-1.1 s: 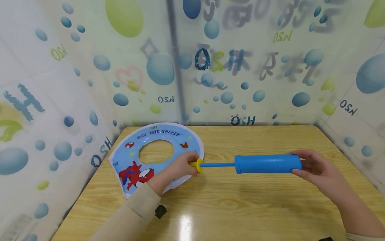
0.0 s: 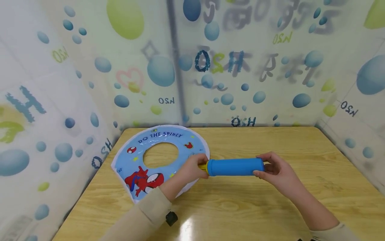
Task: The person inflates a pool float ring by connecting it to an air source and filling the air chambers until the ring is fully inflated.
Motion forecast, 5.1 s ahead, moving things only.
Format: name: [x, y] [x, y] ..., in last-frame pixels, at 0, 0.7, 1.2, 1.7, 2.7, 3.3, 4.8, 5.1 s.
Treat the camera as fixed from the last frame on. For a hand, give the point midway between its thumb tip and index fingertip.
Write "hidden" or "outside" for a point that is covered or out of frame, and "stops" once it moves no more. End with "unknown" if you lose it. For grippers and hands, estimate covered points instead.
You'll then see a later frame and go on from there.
blue hand air pump with yellow nozzle: [232, 167] [258, 163] [266, 164] [239, 167] [267, 159] [250, 165] [262, 165] [243, 168]
left hand: [207, 171] [201, 170] [199, 168] [206, 169] [200, 166] [203, 168] [200, 167] [204, 169]
right hand: [252, 164] [284, 160] [295, 160] [262, 164] [301, 153] [278, 162] [294, 165] [270, 168]

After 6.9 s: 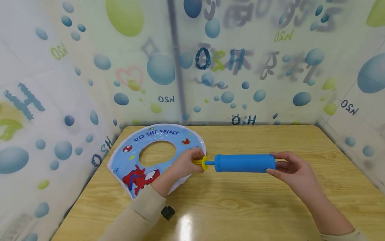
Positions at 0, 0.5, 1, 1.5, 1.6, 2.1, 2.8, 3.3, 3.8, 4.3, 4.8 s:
blue hand air pump with yellow nozzle: [239, 163] [235, 163] [260, 161] [261, 165] [254, 164] [232, 167] [260, 159] [264, 164] [236, 164] [242, 159] [260, 159]
left hand: [203, 165] [204, 165] [198, 164] [198, 165] [199, 165] [204, 167] [201, 162] [199, 164] [205, 165] [203, 161] [195, 160]
right hand: [266, 162] [261, 162] [294, 159] [293, 162] [285, 163] [256, 166] [294, 157] [297, 160] [261, 163] [270, 156] [294, 157]

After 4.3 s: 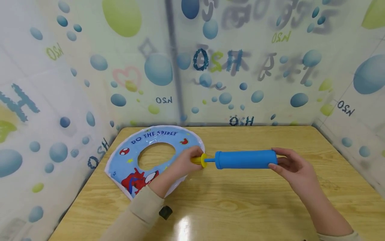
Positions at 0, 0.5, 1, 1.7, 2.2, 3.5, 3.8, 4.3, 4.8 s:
blue hand air pump with yellow nozzle: [240, 160] [259, 160] [250, 162] [230, 163] [252, 159] [231, 165] [240, 162] [261, 161] [256, 162]
left hand: [201, 162] [194, 161] [196, 163] [203, 165] [197, 161] [203, 166] [201, 164] [195, 163] [196, 165]
right hand: [268, 157] [292, 158] [280, 158] [256, 160] [283, 154] [255, 164] [266, 160] [295, 160] [287, 160]

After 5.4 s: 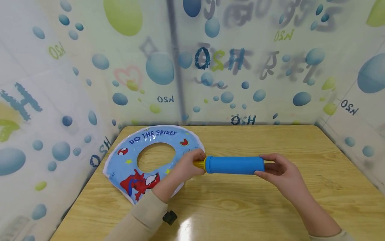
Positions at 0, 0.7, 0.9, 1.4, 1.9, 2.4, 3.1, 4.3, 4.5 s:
blue hand air pump with yellow nozzle: [231, 165] [259, 157] [271, 156] [255, 159] [233, 163] [247, 159] [270, 161] [236, 167] [245, 167]
left hand: [203, 166] [198, 161] [197, 161] [200, 162] [204, 165] [200, 162] [195, 162] [204, 166] [202, 165]
right hand: [256, 163] [294, 154] [308, 152] [289, 155] [258, 162] [279, 155] [308, 158] [263, 167] [274, 168]

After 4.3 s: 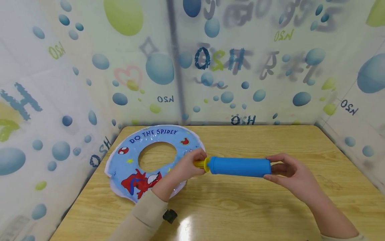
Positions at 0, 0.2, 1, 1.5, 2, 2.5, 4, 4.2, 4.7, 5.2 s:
blue hand air pump with yellow nozzle: [236, 167] [245, 167] [276, 176] [244, 176] [238, 173] [265, 173] [237, 167] [247, 165] [272, 162] [258, 165]
left hand: [204, 166] [202, 165] [201, 170] [204, 172] [208, 173] [204, 170] stops
right hand: [262, 167] [274, 168] [313, 176] [271, 179] [266, 174] [299, 172] [264, 164] [278, 160] [310, 156] [290, 162]

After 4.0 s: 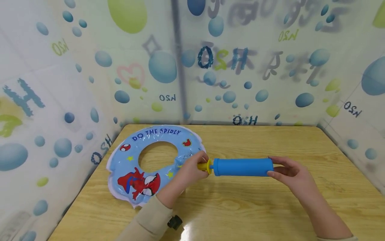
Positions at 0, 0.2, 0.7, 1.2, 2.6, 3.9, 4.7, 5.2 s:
blue hand air pump with yellow nozzle: [239, 167] [249, 165] [274, 163] [260, 166] [272, 160] [231, 161] [262, 155] [269, 157]
left hand: [206, 168] [205, 167] [203, 167] [203, 168] [205, 166] [204, 163] stops
right hand: [266, 164] [280, 161] [313, 158] [293, 163] [310, 154] [256, 157] [296, 150] [304, 152]

